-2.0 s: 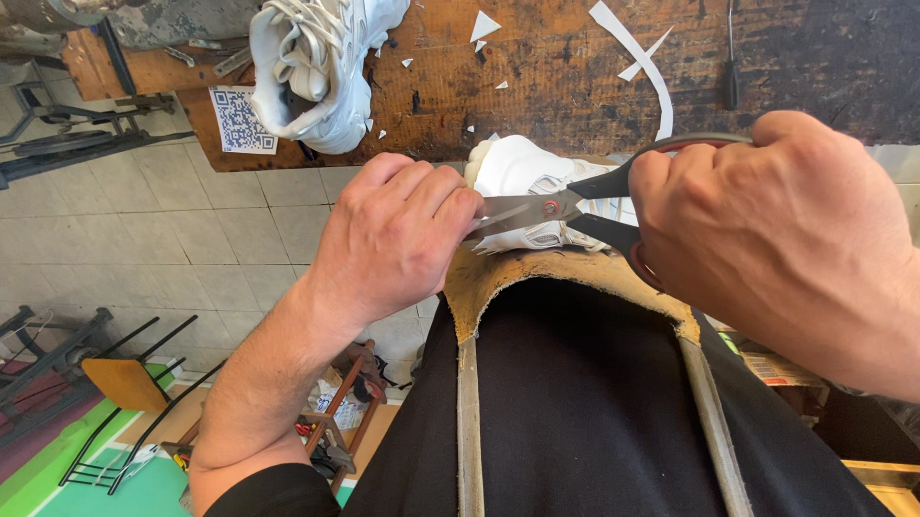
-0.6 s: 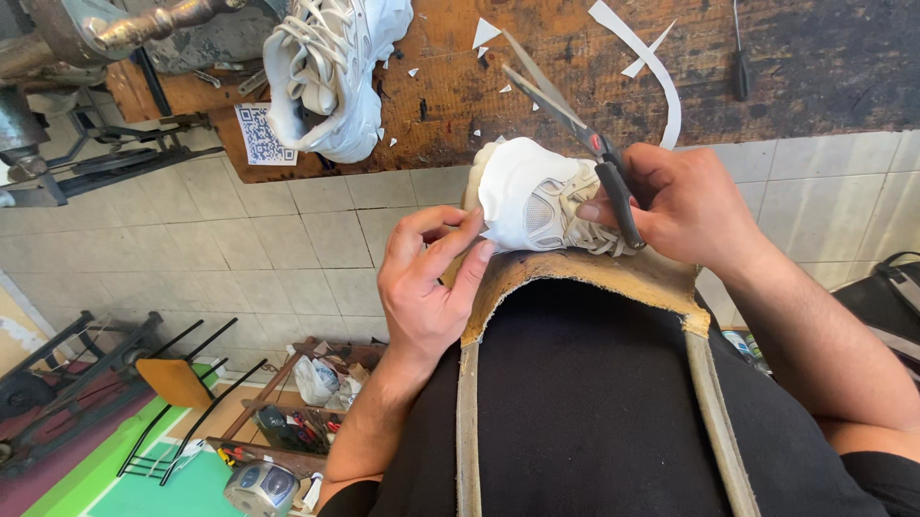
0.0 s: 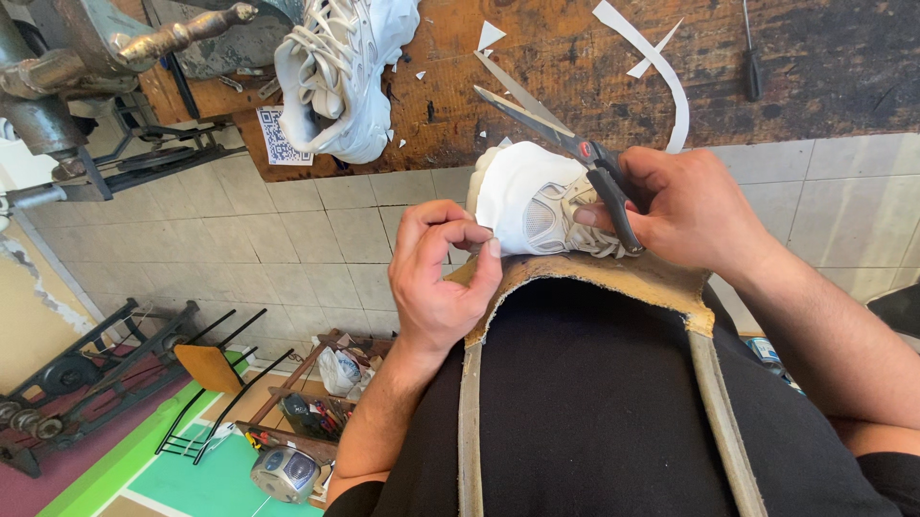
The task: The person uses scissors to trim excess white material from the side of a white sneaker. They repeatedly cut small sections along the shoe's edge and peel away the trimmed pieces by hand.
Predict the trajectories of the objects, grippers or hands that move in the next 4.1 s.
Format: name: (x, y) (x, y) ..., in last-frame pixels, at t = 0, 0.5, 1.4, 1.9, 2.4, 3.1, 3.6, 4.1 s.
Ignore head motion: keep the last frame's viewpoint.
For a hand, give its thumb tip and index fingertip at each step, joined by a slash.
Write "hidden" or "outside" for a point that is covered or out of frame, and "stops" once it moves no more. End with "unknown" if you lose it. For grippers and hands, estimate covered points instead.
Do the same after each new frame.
black-handled scissors: (589, 154) (593, 153) (599, 154) (619, 163) (643, 197) (548, 197) (557, 195) (657, 141)
left hand: (489, 239)/(478, 234) (469, 197)/(469, 170) (473, 214)/(475, 208) (467, 212)/(461, 210) (464, 215)/(459, 215) (465, 207)/(452, 208) (457, 202)/(451, 201) (462, 235)/(451, 197)
right hand: (580, 221)/(626, 209) (581, 220)/(625, 211) (585, 220)/(626, 214) (623, 226)/(684, 208) (741, 212)/(782, 193) (638, 179)/(689, 180) (688, 159)/(712, 188) (642, 219)/(672, 196)

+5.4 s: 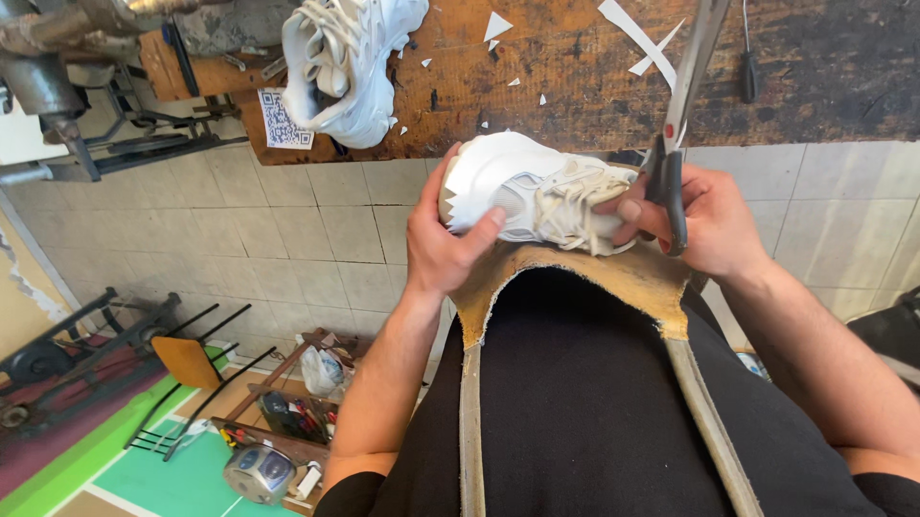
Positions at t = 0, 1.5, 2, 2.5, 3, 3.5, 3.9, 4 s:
black-handled scissors: (671, 132) (665, 132) (629, 120) (677, 88) (616, 120) (387, 88) (397, 77) (400, 75)
white sneaker with toe patch: (538, 194) (491, 230) (503, 222) (486, 205) (447, 217) (419, 247) (422, 241) (425, 240)
left hand: (499, 214)/(454, 149) (438, 297)/(387, 211) (450, 307)/(409, 195) (448, 342)/(385, 250) (383, 306)/(381, 261) (364, 311)/(367, 281) (378, 298)/(369, 286) (375, 293)/(375, 293)
right hand: (619, 207)/(629, 207) (602, 195)/(628, 185) (601, 194)/(615, 187) (606, 163)/(626, 140) (571, 138)/(590, 117) (393, 152)/(422, 127) (402, 145)/(438, 126) (404, 143)/(439, 126)

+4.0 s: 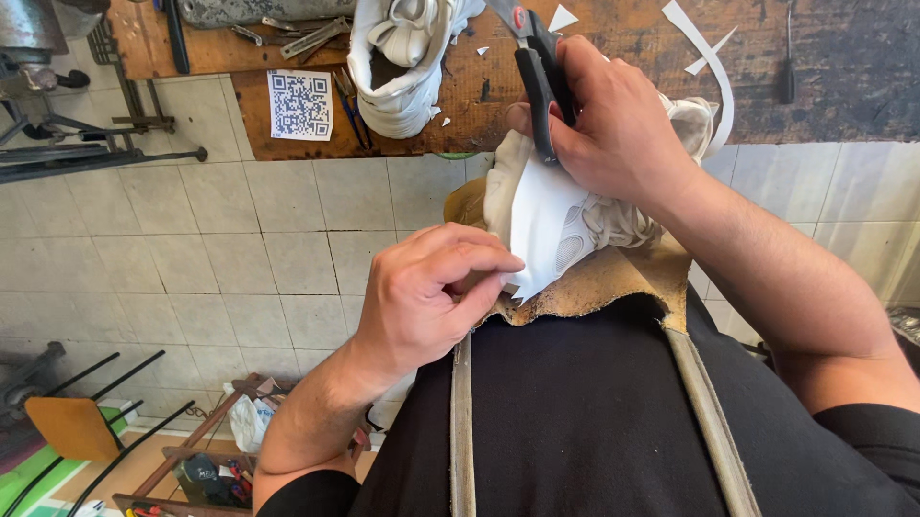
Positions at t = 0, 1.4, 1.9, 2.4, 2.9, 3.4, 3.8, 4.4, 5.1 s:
black-handled scissors: (526, 36) (544, 37) (541, 43) (547, 44) (547, 50) (557, 47) (662, 133) (679, 219) (649, 256)
white sneaker with toe patch: (572, 204) (587, 207) (592, 207) (597, 203) (600, 202) (608, 201) (630, 182) (666, 191) (680, 187)
left hand: (507, 269)/(517, 265) (537, 290)/(524, 257) (544, 283)/(535, 263) (537, 286)/(540, 265) (538, 278)/(534, 282) (553, 281)/(543, 289) (542, 269)/(538, 286) (578, 283)/(566, 315) (572, 277)/(573, 314)
right hand: (515, 112)/(557, 94) (527, 112)/(567, 99) (528, 116)/(568, 98) (534, 120)/(578, 102) (536, 126)/(576, 107) (542, 124)/(583, 107) (688, 185)/(718, 143) (781, 237)/(796, 179) (741, 237)/(805, 230)

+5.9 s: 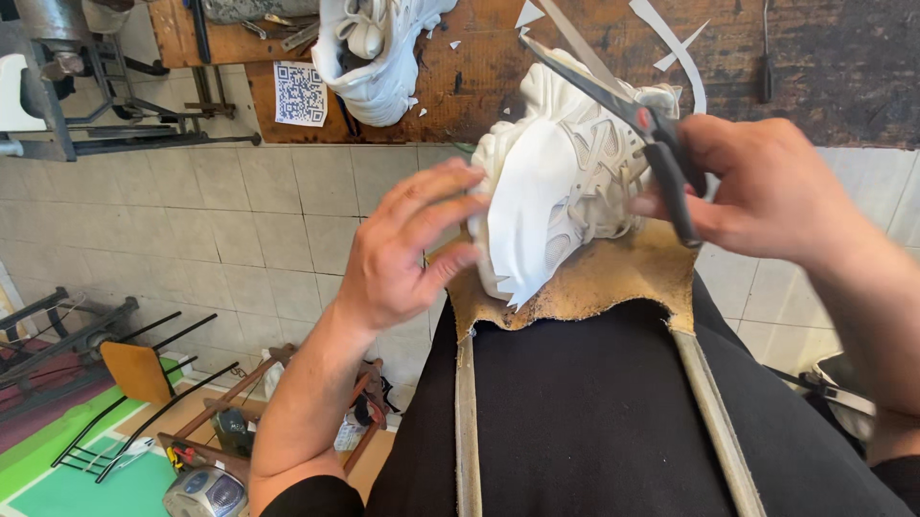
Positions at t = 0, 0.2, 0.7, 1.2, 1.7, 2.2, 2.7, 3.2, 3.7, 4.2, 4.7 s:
black-handled scissors: (645, 122) (588, 108) (566, 130) (555, 136) (547, 144) (551, 143) (561, 159) (646, 233) (583, 241) (576, 247) (668, 162)
white sneaker with toe patch: (561, 180) (553, 180) (555, 178) (549, 178) (542, 181) (544, 179) (549, 182) (576, 164) (581, 163) (578, 163) (577, 174)
left hand: (479, 253)/(482, 196) (500, 261)/(501, 219) (511, 264)/(510, 226) (502, 260)/(506, 239) (495, 250)/(492, 250) (496, 260)/(492, 248) (502, 257)/(495, 257) (494, 243)/(493, 251) (520, 243)/(499, 259) (507, 234)/(492, 253) (431, 199)/(446, 170)
right hand: (632, 215)/(668, 188) (581, 195)/(617, 165) (571, 211)/(623, 187) (564, 213)/(617, 191) (561, 215)/(616, 195) (562, 214)/(615, 194) (580, 231)/(636, 203) (732, 259)/(749, 218) (660, 262)/(712, 236) (700, 223)/(720, 261) (675, 243)/(729, 222)

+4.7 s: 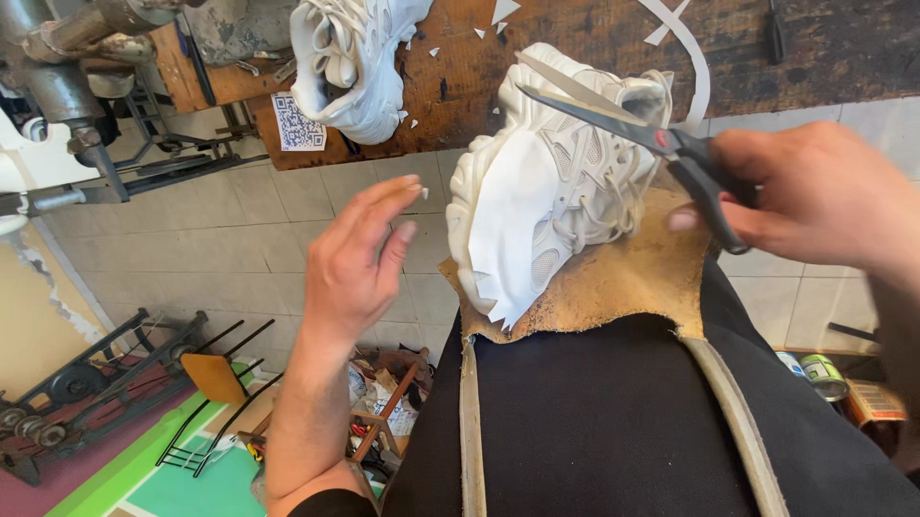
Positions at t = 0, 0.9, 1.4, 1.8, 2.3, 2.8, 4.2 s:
black-handled scissors: (664, 141) (625, 111) (655, 116) (655, 119) (650, 124) (640, 127) (555, 228)
left hand: (407, 219)/(417, 190) (491, 257)/(485, 216) (477, 243)/(483, 215) (481, 250)/(477, 232) (472, 238)/(462, 237) (472, 239)/(454, 245) (466, 212)/(459, 247)
right hand: (679, 228)/(739, 198) (603, 191)/(659, 184) (605, 180)/(638, 176) (605, 183)/(641, 181) (604, 181)/(642, 184) (607, 184)/(646, 186) (643, 239)/(698, 208)

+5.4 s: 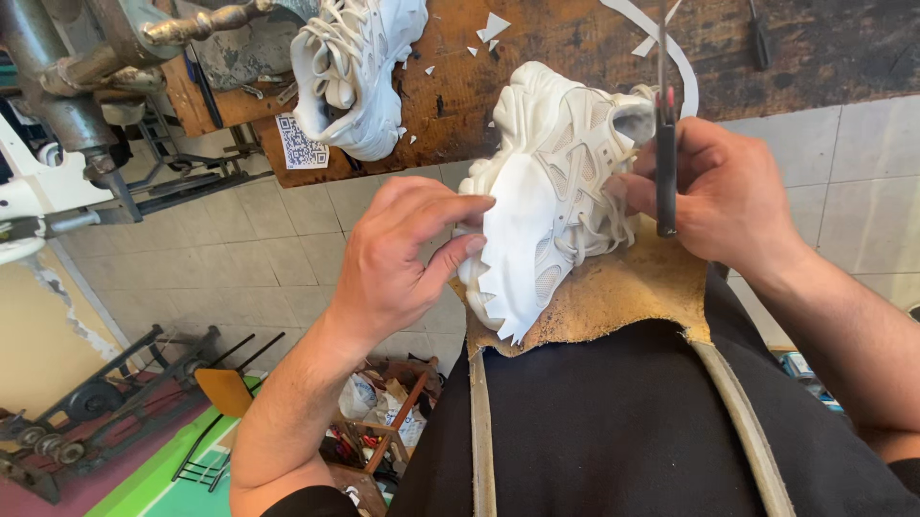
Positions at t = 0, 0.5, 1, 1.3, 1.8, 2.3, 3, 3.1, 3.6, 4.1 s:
black-handled scissors: (666, 109) (661, 116) (660, 120) (656, 122) (679, 169) (608, 224) (564, 232) (564, 231) (681, 135) (667, 144)
left hand: (484, 233)/(486, 200) (494, 249)/(496, 230) (487, 243)/(482, 229) (488, 232)/(472, 246) (488, 230)/(469, 238) (477, 222)/(467, 239) (476, 213)/(474, 236) (478, 216)/(475, 234) (415, 220)/(430, 202) (480, 237)/(489, 212)
right hand: (612, 190)/(647, 181) (613, 190)/(647, 184) (610, 191)/(643, 185) (609, 192)/(642, 188) (692, 240)/(761, 205) (675, 268)/(751, 225) (634, 272)/(701, 222) (637, 265)/(700, 220) (665, 220)/(719, 216) (611, 211)/(642, 195)

